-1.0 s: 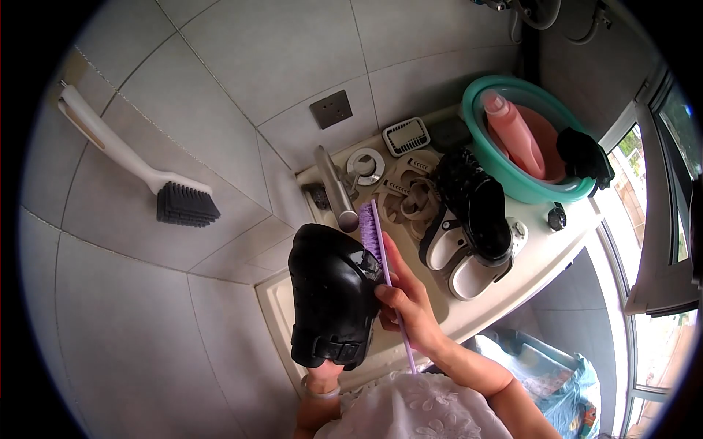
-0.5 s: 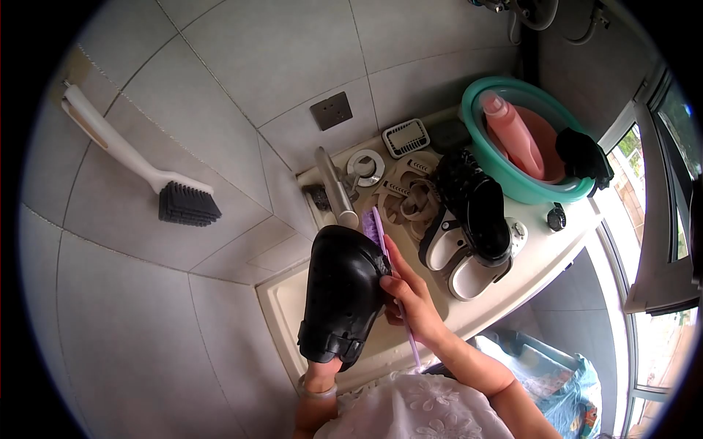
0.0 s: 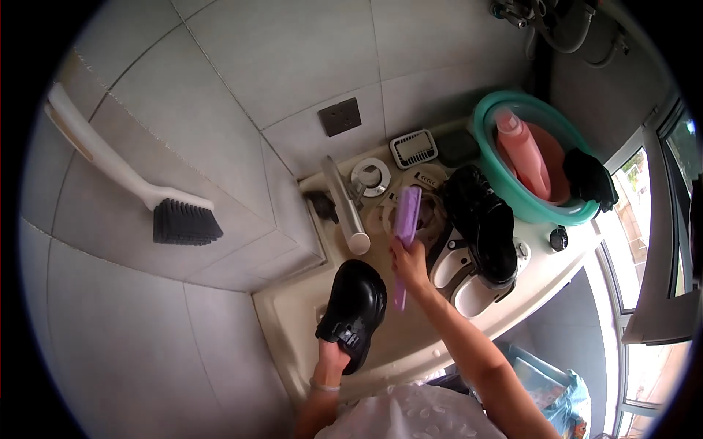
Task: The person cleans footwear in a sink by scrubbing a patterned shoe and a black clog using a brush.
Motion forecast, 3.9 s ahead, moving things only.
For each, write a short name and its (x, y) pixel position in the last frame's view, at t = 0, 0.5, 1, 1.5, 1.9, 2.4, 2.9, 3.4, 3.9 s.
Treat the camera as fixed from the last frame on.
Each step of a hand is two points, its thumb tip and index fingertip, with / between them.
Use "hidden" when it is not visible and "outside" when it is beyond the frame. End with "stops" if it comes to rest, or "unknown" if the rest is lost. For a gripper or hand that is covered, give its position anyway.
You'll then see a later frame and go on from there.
black clog with buckle strap: (355, 311) (341, 304) (346, 303) (355, 300) (354, 296) (368, 288) (355, 278) (355, 284) (361, 292)
purple scrub brush: (406, 223) (375, 171) (377, 174) (376, 177) (377, 184) (387, 258) (385, 287) (387, 271) (388, 251)
left hand: (335, 315)/(347, 301) (324, 306)/(335, 292) (328, 303)/(341, 289) (339, 300)/(353, 285) (341, 294)/(352, 277) (355, 276)/(366, 263) (343, 274)/(349, 257) (341, 278)/(351, 259) (346, 289)/(353, 268)
right hand: (392, 238)/(391, 248) (364, 183)/(366, 193) (366, 187)/(367, 199) (365, 191)/(368, 197) (365, 197)/(374, 190) (394, 285)/(390, 260) (392, 302)/(388, 278) (395, 298)/(393, 272) (396, 276)/(394, 254)

